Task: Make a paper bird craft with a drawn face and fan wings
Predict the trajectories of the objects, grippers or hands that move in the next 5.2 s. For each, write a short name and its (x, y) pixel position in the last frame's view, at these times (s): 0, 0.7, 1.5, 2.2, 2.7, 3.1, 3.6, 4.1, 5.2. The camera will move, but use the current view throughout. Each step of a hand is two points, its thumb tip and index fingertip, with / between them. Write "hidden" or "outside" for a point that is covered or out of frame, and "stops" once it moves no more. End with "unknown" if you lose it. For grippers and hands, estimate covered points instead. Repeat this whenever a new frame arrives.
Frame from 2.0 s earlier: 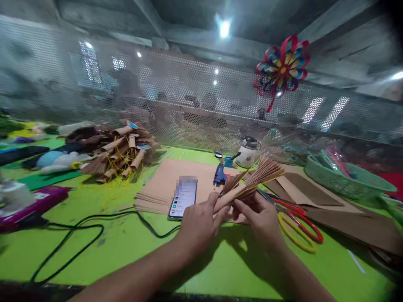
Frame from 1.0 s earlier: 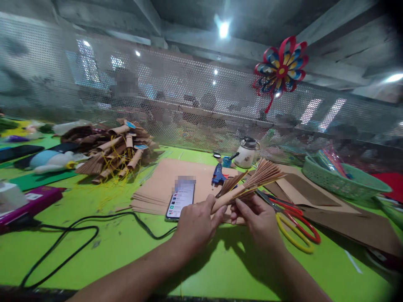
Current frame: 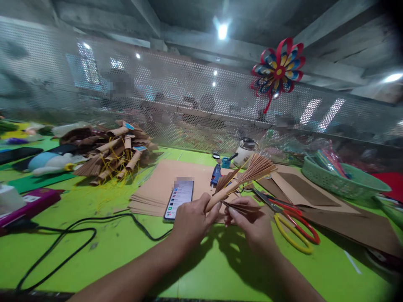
brown paper bird with fan wings: (232, 187) (234, 188) (233, 188) (230, 187) (231, 185) (229, 184) (231, 183) (227, 176) (233, 184)
left hand: (215, 205)/(210, 210) (218, 207)/(213, 213) (217, 205)/(212, 211) (215, 204)/(211, 210) (217, 204)/(212, 210) (215, 203)/(211, 210) (217, 206)/(217, 206) (217, 203)/(219, 202) (227, 212)/(229, 224)
right hand: (230, 210)/(231, 209) (235, 205)/(233, 207) (231, 212)/(229, 212) (226, 220)/(219, 217) (229, 216)/(227, 209) (228, 220)/(220, 210) (234, 211)/(232, 201) (228, 210)/(227, 213) (227, 203)/(229, 217)

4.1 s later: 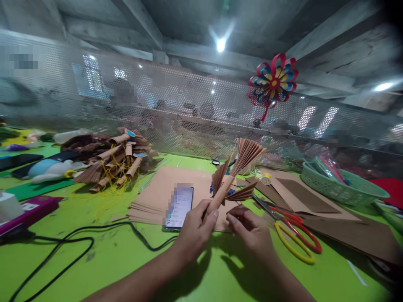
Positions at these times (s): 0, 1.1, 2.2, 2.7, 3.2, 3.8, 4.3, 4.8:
brown paper bird with fan wings: (227, 183) (233, 191) (233, 192) (235, 193) (235, 194) (226, 188) (202, 173) (206, 168)
left hand: (217, 210)/(220, 209) (227, 220)/(229, 232) (227, 219)/(229, 229) (225, 221)/(229, 230) (225, 223)/(231, 226) (225, 215)/(224, 222) (207, 194)/(206, 198) (207, 194)/(206, 192)
right hand: (229, 217)/(227, 220) (227, 211)/(230, 225) (228, 210)/(232, 227) (228, 210)/(233, 227) (228, 211)/(235, 228) (229, 209)/(234, 226) (224, 215)/(230, 231) (225, 211)/(229, 225)

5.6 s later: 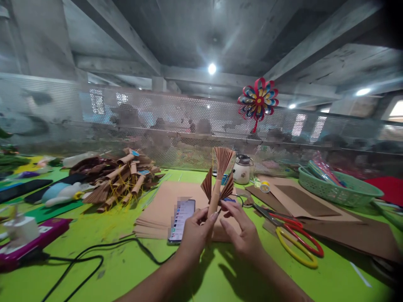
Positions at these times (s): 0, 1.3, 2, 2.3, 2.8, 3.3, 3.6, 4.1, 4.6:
brown paper bird with fan wings: (217, 188) (226, 197) (226, 199) (226, 199) (224, 196) (228, 198) (228, 199) (228, 199) (231, 201)
left hand: (219, 213)/(219, 208) (222, 221)/(224, 220) (223, 223)/(225, 227) (223, 224)/(225, 226) (226, 221)/(229, 224) (231, 222)/(233, 225) (231, 225)/(234, 228) (229, 224)/(231, 230) (233, 227)/(234, 228)
right hand: (224, 222)/(220, 203) (229, 215)/(224, 215) (229, 218)/(225, 222) (229, 217)/(225, 221) (233, 213)/(230, 217) (232, 213)/(234, 217) (232, 215)/(232, 218) (238, 211)/(238, 211) (240, 211)/(238, 204)

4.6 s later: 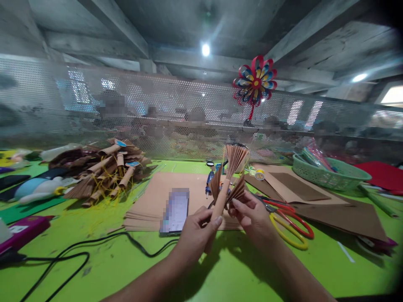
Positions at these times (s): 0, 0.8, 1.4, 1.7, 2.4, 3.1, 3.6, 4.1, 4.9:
brown paper bird with fan wings: (224, 191) (224, 190) (223, 190) (223, 190) (219, 186) (162, 163) (150, 186) (159, 182) (158, 184)
left hand: (225, 218)/(227, 219) (223, 217)/(227, 218) (223, 216)/(225, 221) (224, 216)/(226, 221) (220, 213)/(220, 211) (164, 177)/(169, 179) (145, 180)/(145, 179) (159, 190)/(153, 192) (152, 183)/(148, 184)
right hand: (233, 201)/(231, 194) (232, 205)/(232, 202) (231, 206)/(232, 206) (232, 203)/(232, 197) (227, 205)/(228, 199) (227, 202)/(231, 211) (228, 201)/(231, 210) (226, 203)/(226, 211) (227, 198)/(227, 202)

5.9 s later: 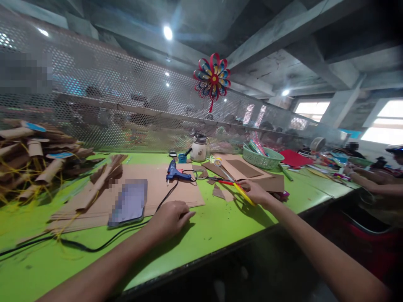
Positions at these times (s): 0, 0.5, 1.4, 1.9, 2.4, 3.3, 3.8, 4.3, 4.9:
small brown paper piece: (227, 195) (227, 195) (207, 195) (182, 194) (182, 197) (181, 194) (182, 193) (182, 193) (181, 198)
left hand: (194, 212)/(187, 223) (193, 213)/(186, 224) (196, 200)/(196, 206) (183, 189)/(184, 196) (185, 192)/(182, 198) (182, 193)/(185, 192) (184, 192)/(183, 197) (183, 198)/(182, 203) (186, 192)/(187, 202)
right hand: (237, 191)/(238, 184) (235, 185)/(236, 185) (211, 194)/(216, 177) (188, 179)/(186, 186) (185, 193)/(187, 195) (186, 196)/(185, 194) (185, 194)/(190, 194) (181, 198)/(190, 199) (193, 184)/(188, 182)

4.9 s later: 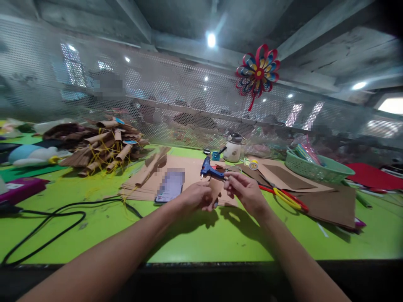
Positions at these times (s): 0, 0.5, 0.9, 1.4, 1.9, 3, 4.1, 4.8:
smartphone: (170, 186) (170, 186) (170, 186) (170, 186) (170, 186) (170, 186) (176, 185) (189, 139)
small brown paper piece: (216, 190) (216, 202) (219, 196) (218, 197) (221, 198) (219, 195) (225, 191) (225, 184)
left hand: (221, 186)/(221, 196) (224, 198)/(229, 208) (231, 205)/(228, 211) (227, 208)/(226, 212) (230, 201)/(225, 209) (227, 199)/(222, 208) (178, 181)/(172, 173) (188, 143)/(184, 137)
right hand: (230, 179)/(224, 176) (221, 197)/(224, 200) (218, 197)/(223, 197) (217, 196)/(223, 197) (219, 194)/(224, 195) (219, 194)/(221, 201) (224, 180)/(229, 192) (229, 175)/(230, 190)

